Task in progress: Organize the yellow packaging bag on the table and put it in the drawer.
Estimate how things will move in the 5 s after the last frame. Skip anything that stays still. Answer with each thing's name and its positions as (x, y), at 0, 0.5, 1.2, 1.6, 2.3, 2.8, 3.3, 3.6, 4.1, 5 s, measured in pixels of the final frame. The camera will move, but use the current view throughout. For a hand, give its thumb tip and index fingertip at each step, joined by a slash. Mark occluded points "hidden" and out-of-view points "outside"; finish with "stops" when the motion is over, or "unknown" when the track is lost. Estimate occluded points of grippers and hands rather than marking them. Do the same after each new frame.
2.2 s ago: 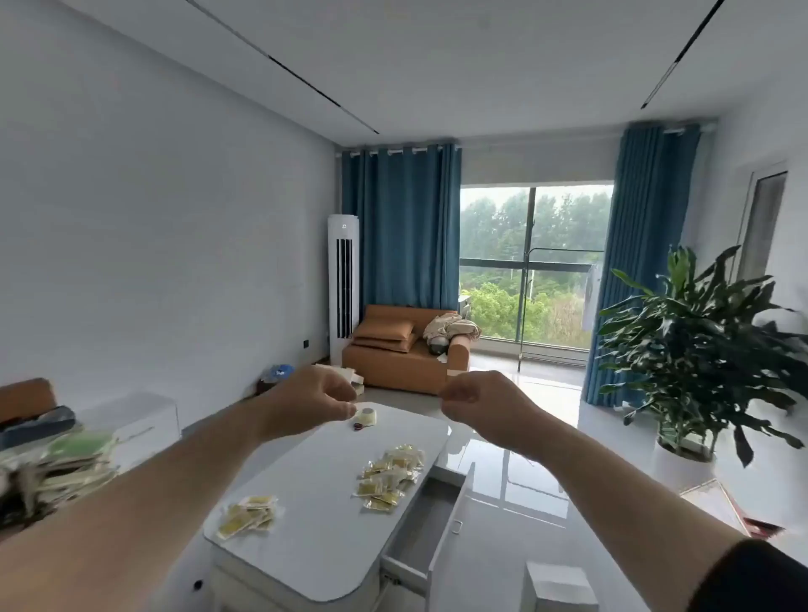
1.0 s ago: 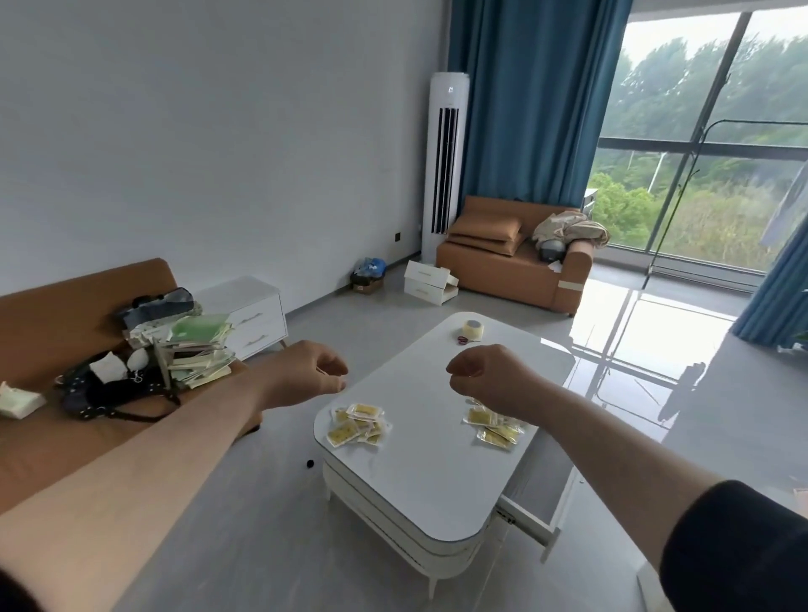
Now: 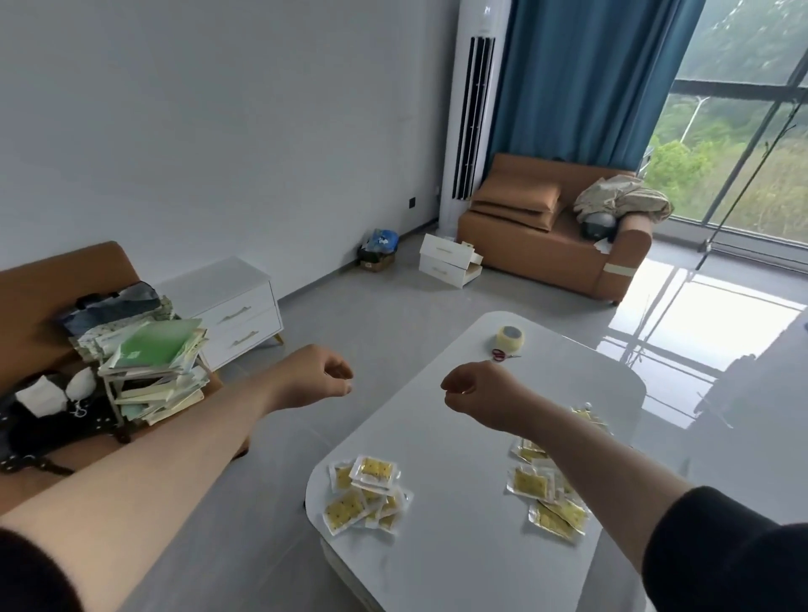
bunch of yellow packets: (375, 471) (375, 471) (375, 471) (375, 471) (371, 472) (387, 462) (378, 481) (377, 477) (380, 472) (395, 476)
bunch of yellow packets: (342, 476) (342, 476) (342, 476) (342, 476) (342, 476) (349, 475) (350, 475) (350, 475) (351, 477) (344, 494)
left hand: (352, 385)/(353, 374) (329, 325)/(334, 322) (354, 415)/(357, 411) (346, 448)/(349, 444) (344, 461)/(347, 454) (353, 468)/(351, 452) (356, 474)/(354, 455) (353, 477)/(352, 458) (353, 481)/(347, 464) (341, 494)/(337, 489)
right hand: (448, 398)/(442, 389) (399, 344)/(399, 341) (394, 430)/(395, 423) (378, 454)/(379, 446) (367, 473)/(378, 457) (390, 465)/(393, 454) (376, 484)/(381, 465) (370, 481)/(383, 459) (377, 479)/(387, 470) (393, 475)/(396, 469)

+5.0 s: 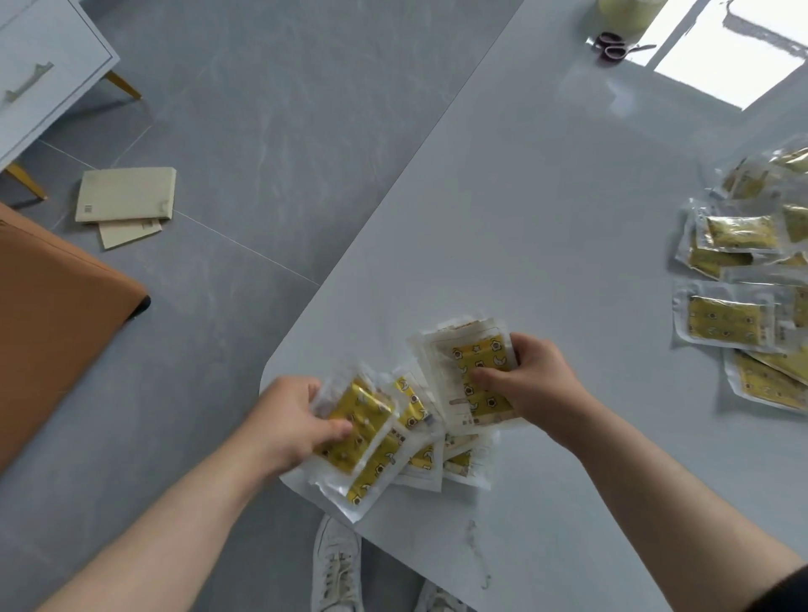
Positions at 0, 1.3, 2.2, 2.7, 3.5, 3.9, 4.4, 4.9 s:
bunch of yellow packets: (471, 375) (480, 409) hidden hidden hidden hidden hidden hidden
bunch of yellow packets: (355, 425) (362, 443) hidden hidden hidden hidden hidden hidden
right hand: (469, 375)/(470, 358) (470, 401)/(473, 389) unknown

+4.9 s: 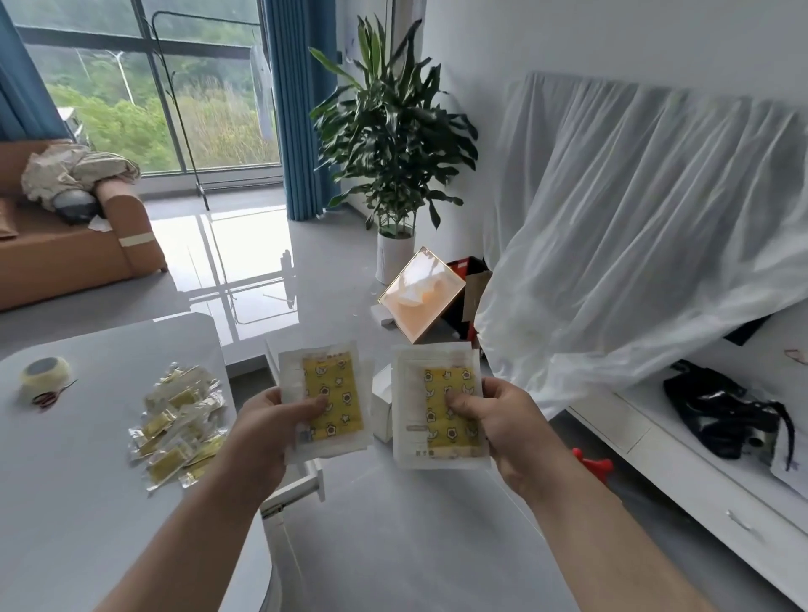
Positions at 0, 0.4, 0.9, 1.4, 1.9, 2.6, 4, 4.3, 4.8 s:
bunch of yellow packets: (442, 408) (437, 330) (444, 260) (405, 225) (374, 199) (330, 196) (184, 342) (211, 395) (213, 424)
bunch of yellow packets: (328, 399) (353, 338) (379, 275) (359, 237) (336, 210) (308, 214) (187, 370) (214, 415) (224, 445)
left hand: (328, 404)/(324, 391) (355, 344)/(354, 334) (381, 277)/(378, 272) (364, 235)/(355, 239) (339, 210)/(335, 210) (312, 212)/(303, 213) (190, 369)/(179, 372) (215, 415)/(206, 416) (227, 442)/(212, 448)
right hand: (450, 397)/(443, 390) (441, 324)/(435, 319) (446, 254)/(441, 251) (406, 222)/(404, 221) (376, 197)/(374, 196) (330, 192)/(326, 194) (184, 338)/(175, 343) (209, 391)/(201, 396) (209, 421)/(205, 424)

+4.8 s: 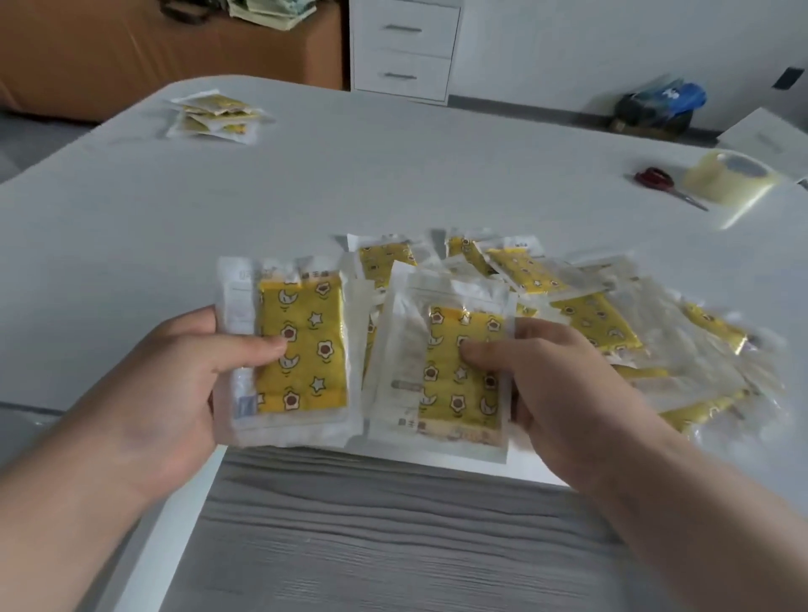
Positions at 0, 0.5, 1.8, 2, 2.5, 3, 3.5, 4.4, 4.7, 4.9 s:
bunch of yellow packets: (444, 366) (438, 425) (361, 529) (355, 524) (352, 530) (343, 516) (334, 519) (334, 520) (342, 517) (342, 517)
bunch of yellow packets: (294, 350) (275, 364) (274, 491) (273, 492) (274, 506) (276, 490) (271, 492) (275, 491) (263, 506) (262, 510)
left hand: (286, 355)/(314, 316) (254, 376)/(283, 340) (239, 514)/(227, 460) (230, 516)/(218, 455) (267, 585)/(303, 476) (239, 549)/(276, 468) (253, 558)/(278, 473) (267, 526)/(279, 481) (269, 529)/(282, 495) (289, 549)/(309, 499)
right hand: (458, 355)/(451, 340) (454, 419)/(439, 393) (372, 513)/(386, 516) (376, 510)/(387, 520) (368, 606)/(365, 503) (340, 581)/(355, 494) (333, 586)/(348, 487) (334, 535)/(346, 467) (373, 544)/(377, 523) (415, 582)/(416, 568)

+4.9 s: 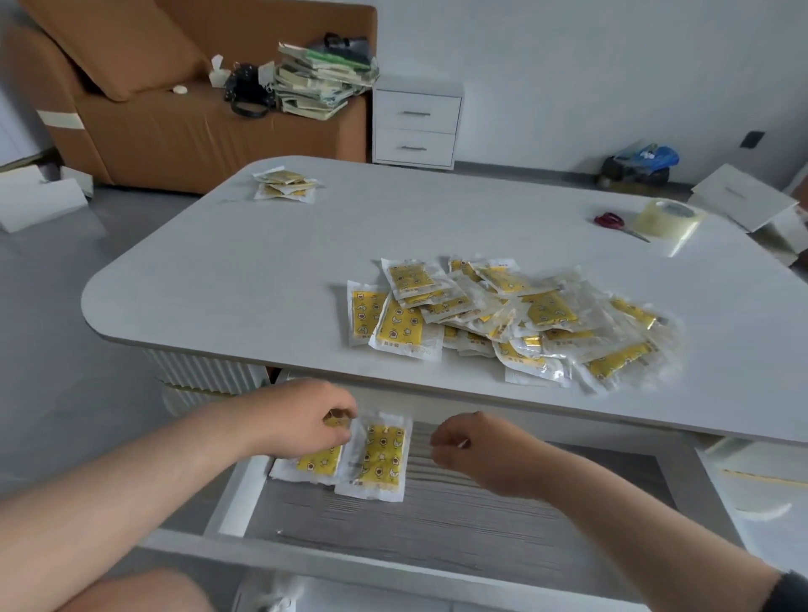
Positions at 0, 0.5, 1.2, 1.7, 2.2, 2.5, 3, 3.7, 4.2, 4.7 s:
left hand: (355, 429)/(363, 412) (396, 391)/(407, 374) (383, 397)/(396, 376) (414, 93)/(421, 121) unknown
right hand: (430, 448)/(431, 452) (476, 413)/(470, 401) (458, 415)/(452, 399) (530, 177)/(514, 163) unknown

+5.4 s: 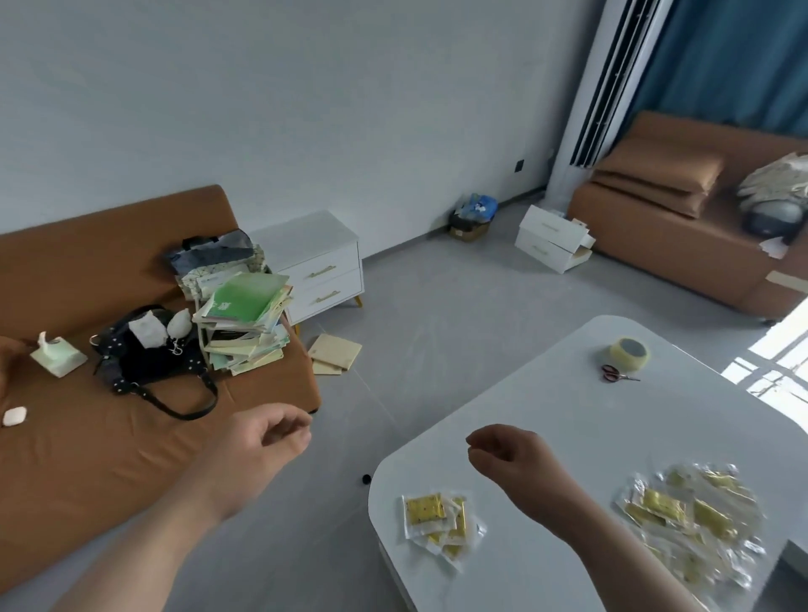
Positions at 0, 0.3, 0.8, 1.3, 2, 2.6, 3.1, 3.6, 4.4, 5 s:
bunch of yellow packets: (427, 510) (427, 510) (427, 510) (428, 513) (427, 527) (429, 526) (418, 502) (436, 422) (524, 480) outside
bunch of yellow packets: (454, 530) (454, 530) (454, 530) (454, 530) (462, 522) (460, 526) (465, 526) (491, 462) outside hidden
left hand: (307, 436)/(316, 427) (380, 390)/(386, 385) (444, 419)/(444, 417) (434, 498)/(425, 483) (438, 520)/(411, 506) (442, 522)/(432, 518) (425, 497)/(430, 493) (440, 417)/(449, 419) (521, 506)/(531, 496) outside
right hand: (473, 454)/(465, 444) (502, 418)/(496, 411) (504, 465)/(505, 462) (476, 520)/(478, 518) (463, 520)/(475, 541) (460, 524)/(461, 536) (467, 536)/(471, 520) (496, 476)/(498, 455) outside unknown

